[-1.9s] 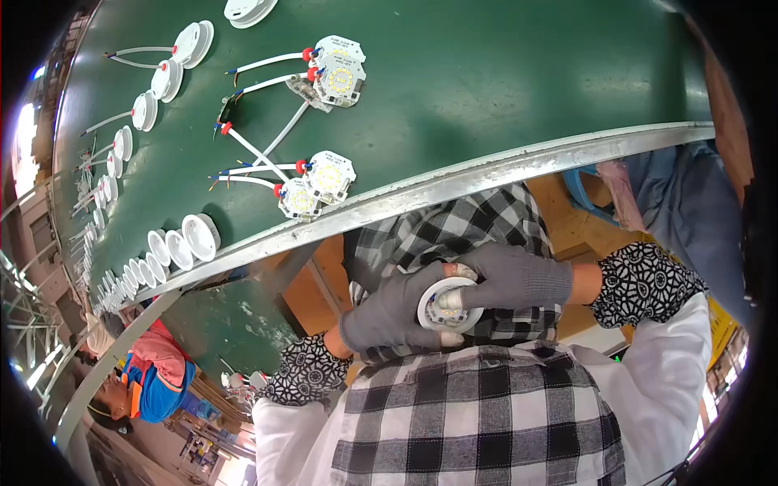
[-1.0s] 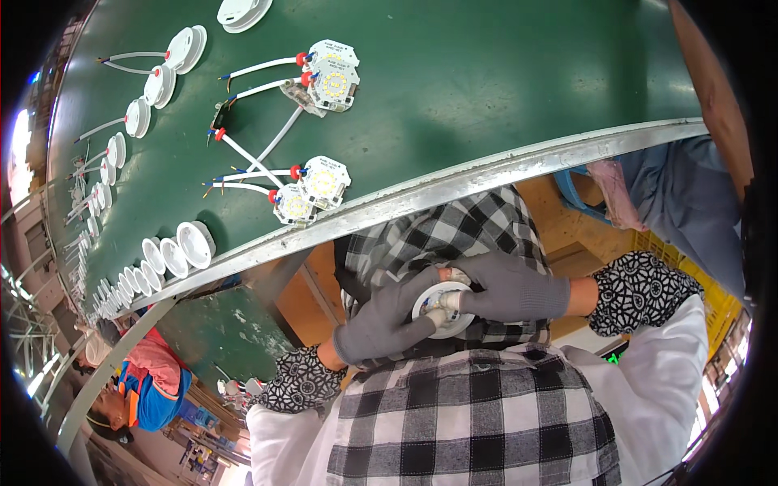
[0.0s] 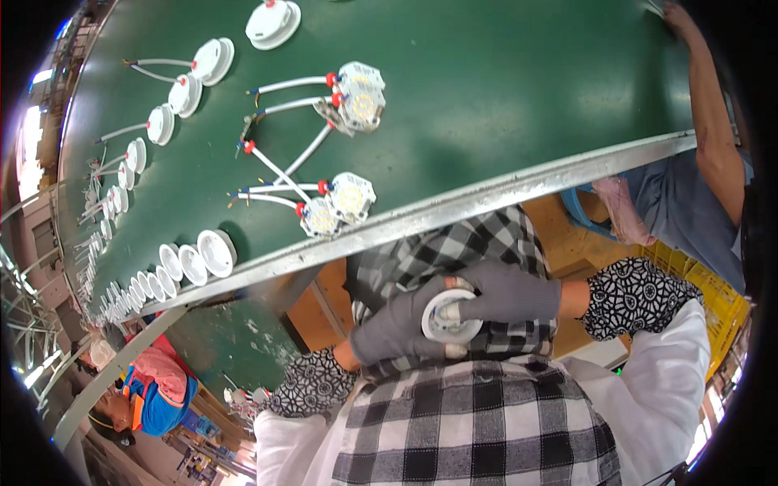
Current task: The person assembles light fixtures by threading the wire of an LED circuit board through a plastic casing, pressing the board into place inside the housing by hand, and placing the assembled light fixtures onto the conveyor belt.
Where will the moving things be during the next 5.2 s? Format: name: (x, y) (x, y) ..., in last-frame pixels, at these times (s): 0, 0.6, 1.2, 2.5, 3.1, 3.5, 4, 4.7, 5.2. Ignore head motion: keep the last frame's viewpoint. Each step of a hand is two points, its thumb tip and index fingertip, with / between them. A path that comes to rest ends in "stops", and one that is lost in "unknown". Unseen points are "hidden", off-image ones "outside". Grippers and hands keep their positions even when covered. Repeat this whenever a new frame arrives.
white round light fixture with LED board: (452, 317) (436, 299) (447, 312) (601, 14) stops
LED circuit board with white wire: (360, 79) (360, 79) (360, 79) (360, 79) (413, 101) (506, 113) (542, 181) (549, 187) (633, 103)
white round plastic casing: (216, 252) (216, 252) (216, 252) (216, 252) (216, 252) (216, 252) (216, 252) (216, 252) (275, 214)
left hand: (460, 355)/(466, 285) (460, 340)/(437, 267) (468, 351)/(446, 277) (333, 73)/(337, 59) (322, 211)/(315, 174) (309, 216)/(305, 184) (312, 261)/(307, 219) (393, 310)/(410, 315) (216, 234)/(219, 213)
right hand: (455, 309)/(447, 298) (450, 307)/(435, 281) (446, 306)/(429, 279) (629, 83)/(632, 41) (451, 79)/(435, 118) (540, 107)/(507, 109) (555, 172)/(536, 182) (536, 197)/(515, 192) (645, 97)/(614, 82)

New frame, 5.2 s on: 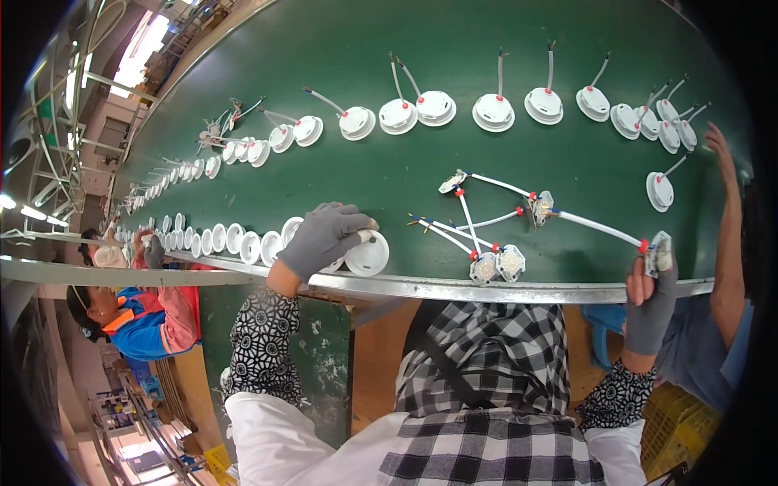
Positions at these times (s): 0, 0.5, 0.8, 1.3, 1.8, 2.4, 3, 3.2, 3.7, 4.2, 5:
LED circuit board with white wire: (659, 254) (572, 285) (580, 276) (617, 335) (554, 371) (466, 330) (464, 344) (464, 352) hidden hidden (472, 386)
white round plastic casing: (366, 253) (519, 302) (538, 329) (458, 297) (455, 301) (467, 319) (464, 339) (464, 345) (494, 373) (501, 388) (472, 387)
left hand: (360, 240)/(369, 226) (501, 291)/(503, 276) (532, 372)/(535, 293) (482, 322)/(442, 266) (474, 322)/(439, 270) (478, 336)/(459, 294) (444, 349)/(451, 312) (447, 364)/(463, 340) (479, 385)/(486, 375) (477, 391)/(473, 388) (464, 417)/(481, 354)
right hand: (664, 250)/(651, 241) (550, 288)/(559, 276) (578, 278)/(572, 255) (606, 342)/(604, 321) (545, 372)/(545, 351) (488, 348)/(494, 314) (477, 354)/(502, 304) (476, 366)/(496, 319) (493, 401)/(492, 341) (499, 407)/(490, 368) (495, 397)/(488, 378)

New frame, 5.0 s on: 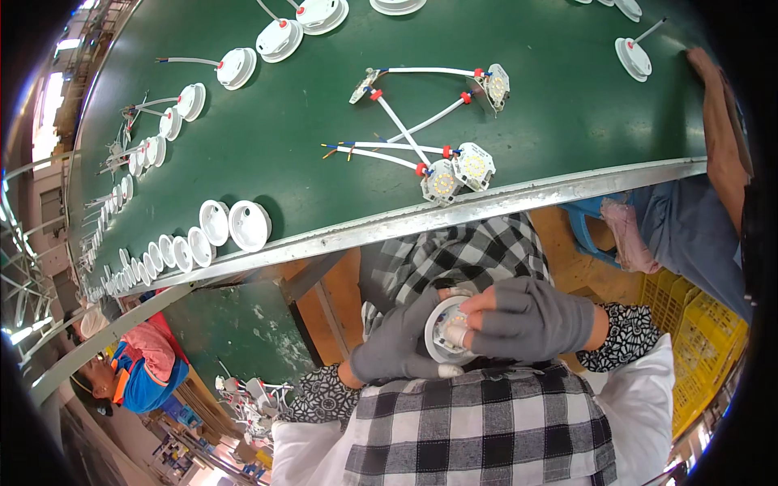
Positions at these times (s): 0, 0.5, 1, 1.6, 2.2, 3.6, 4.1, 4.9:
LED circuit board with white wire: (453, 328) (451, 334) (442, 331) (432, 315) (441, 317) (423, 316) (432, 317) (564, 9)
white round plastic casing: (453, 330) (451, 333) (444, 332) (431, 315) (440, 317) (423, 316) (432, 317) (564, 10)
left hand: (454, 371)/(452, 289) (448, 381)/(448, 296) (445, 368)/(444, 290) (419, 305)/(430, 279) (455, 362)/(443, 284) (441, 360)/(419, 279) (445, 357)/(423, 278) (374, 249)/(354, 215)
right hand: (483, 341)/(466, 324) (482, 362)/(469, 352) (471, 349)/(450, 342) (452, 320)/(440, 280) (432, 323)/(418, 296) (434, 314)/(420, 292) (428, 318)/(414, 289) (621, 81)/(621, 41)

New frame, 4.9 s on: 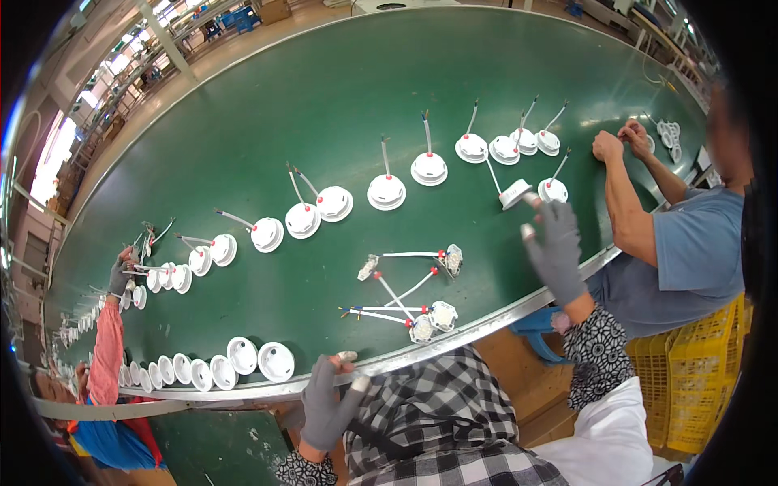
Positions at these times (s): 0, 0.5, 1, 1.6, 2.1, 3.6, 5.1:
LED circuit board with white wire: (453, 259) (452, 260) (437, 353) (473, 381) (515, 355) (425, 360) (361, 425)
white round plastic casing: (276, 361) (276, 361) (276, 361) (276, 361) (276, 361) (395, 398) (361, 419)
left hand: (365, 379)/(351, 358) (376, 364)/(373, 342) (410, 371)/(418, 359) (431, 400)/(441, 390) (407, 404)/(403, 384) (400, 433)/(383, 375) (372, 432)/(349, 400)
right hand: (525, 232)/(520, 204) (458, 267)/(458, 256) (440, 354)/(420, 354) (472, 379)/(462, 384) (516, 350)/(501, 354) (412, 371)/(416, 347) (367, 439)/(366, 419)

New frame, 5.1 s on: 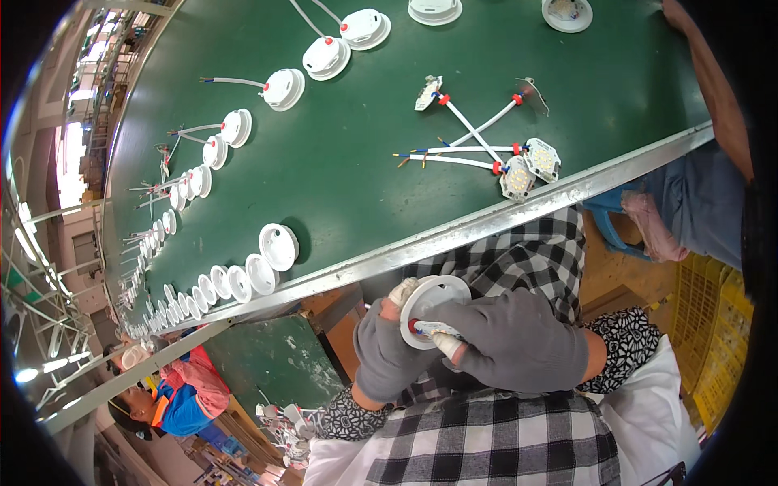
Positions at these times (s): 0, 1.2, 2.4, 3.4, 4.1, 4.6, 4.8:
LED circuit board with white wire: (438, 329) (481, 325) (464, 327) (451, 364) (449, 359) (448, 370) (441, 372)
white round plastic casing: (434, 311) (467, 326) (463, 332) (453, 363) (450, 359) (447, 368) (441, 371)
left hand: (448, 328)/(418, 287) (447, 353)/(449, 337) (476, 360)/(465, 315) (457, 406)/(470, 337) (458, 397)/(464, 330) (448, 376)/(458, 337) (440, 370)/(454, 339)
right hand: (446, 350)/(445, 320) (476, 369)/(462, 295) (460, 350)/(465, 297) (488, 387)/(472, 379) (478, 374)/(462, 369) (464, 370)/(447, 363) (464, 374)/(447, 356)

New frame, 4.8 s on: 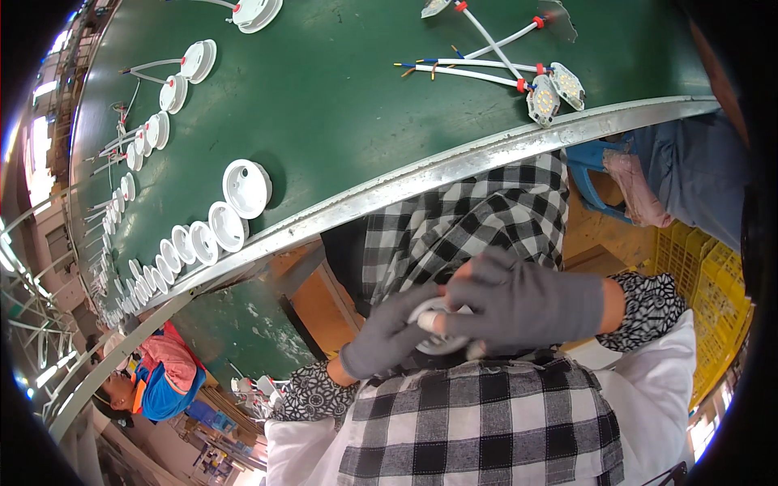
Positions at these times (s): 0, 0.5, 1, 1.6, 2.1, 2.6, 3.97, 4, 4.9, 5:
LED circuit board with white wire: (440, 327) (450, 313) (466, 311) (465, 311) (470, 309) (453, 306) hidden hidden hidden hidden
white round plastic casing: (439, 326) (450, 313) (466, 311) (465, 313) (470, 309) (456, 308) hidden hidden hidden hidden
LED circuit board with white wire: (558, 19) (558, 19) (558, 19) (558, 19) (558, 19) (558, 19) (558, 19) (558, 19) (618, 71) (586, 168)
left hand: (429, 326)/(443, 291) (453, 355)/(452, 275) (470, 357)/(450, 279) (470, 355)/(454, 285) (463, 355)/(439, 277) (461, 339)/(423, 266) (435, 226)/(385, 178) (444, 224)/(394, 174) (454, 145)/(406, 21) (457, 189)/(466, 99)
right hand: (461, 329)/(442, 308) (457, 302)/(442, 286) (456, 303)/(439, 289) (459, 310)/(443, 298) (445, 311)/(435, 294) (447, 318)/(430, 280) (614, 26)/(623, 1) (606, 26)/(612, 2) (644, 74)/(661, 45) (598, 190)/(615, 162)

